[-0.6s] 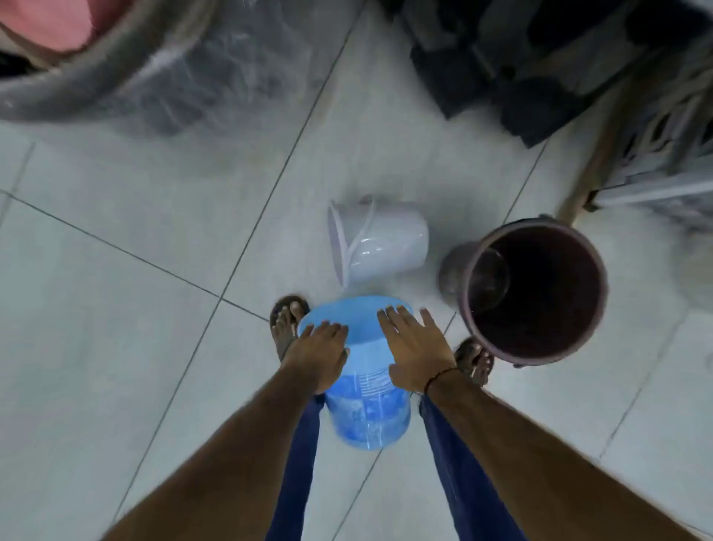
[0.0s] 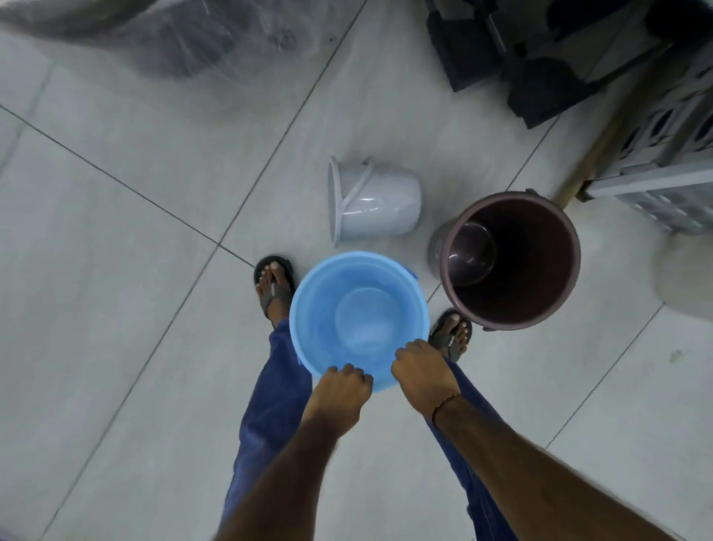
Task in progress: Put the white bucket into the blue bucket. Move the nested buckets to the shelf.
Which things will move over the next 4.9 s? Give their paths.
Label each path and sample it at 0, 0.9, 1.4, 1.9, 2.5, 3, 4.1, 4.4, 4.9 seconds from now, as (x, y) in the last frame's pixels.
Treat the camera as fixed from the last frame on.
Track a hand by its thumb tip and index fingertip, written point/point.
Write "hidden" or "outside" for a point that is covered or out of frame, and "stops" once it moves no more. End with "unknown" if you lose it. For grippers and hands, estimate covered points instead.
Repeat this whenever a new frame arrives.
blue plastic bucket: (360, 321) (384, 357) (384, 357) (384, 357) (384, 357) (384, 357) (377, 342) (346, 329) (435, 242)
small white bucket: (373, 202) (373, 202) (348, 201) (336, 197) (344, 202) (369, 285) (369, 349) (344, 337) (469, 254)
left hand: (348, 392)/(356, 386) (340, 277)/(338, 281) (330, 218)/(330, 224) (318, 237)/(324, 237) (306, 252)/(309, 236) (311, 444)/(323, 408) (335, 376)/(319, 377) (302, 359)/(280, 365) (455, 277)/(351, 260)
right hand: (413, 371)/(405, 372) (393, 249)/(375, 233) (345, 170)/(342, 176) (364, 216)/(358, 214) (374, 231)/(368, 235) (460, 385)/(443, 382) (411, 344)/(427, 324) (402, 331)/(409, 297) outside

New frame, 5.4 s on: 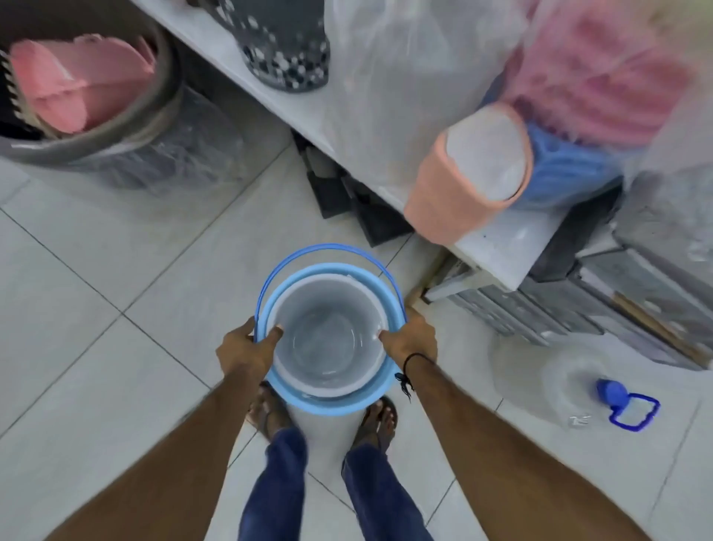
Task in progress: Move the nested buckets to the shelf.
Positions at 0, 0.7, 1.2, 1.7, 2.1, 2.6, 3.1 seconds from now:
blue plastic bucket: (331, 339) (339, 353) (329, 341) (200, 243) outside outside outside
small white bucket: (328, 335) (330, 346) (319, 338) (124, 223) hidden hidden outside
dark brown bucket: (334, 341) (334, 341) (329, 401) (184, 331) outside outside outside
left hand: (280, 324)/(253, 321) (307, 371)/(295, 372) (295, 363)/(287, 373) (40, 264)/(48, 296) unknown
right hand: (382, 333)/(396, 318) (362, 349)/(381, 347) (350, 348)/(372, 339) (187, 236)/(241, 228) unknown

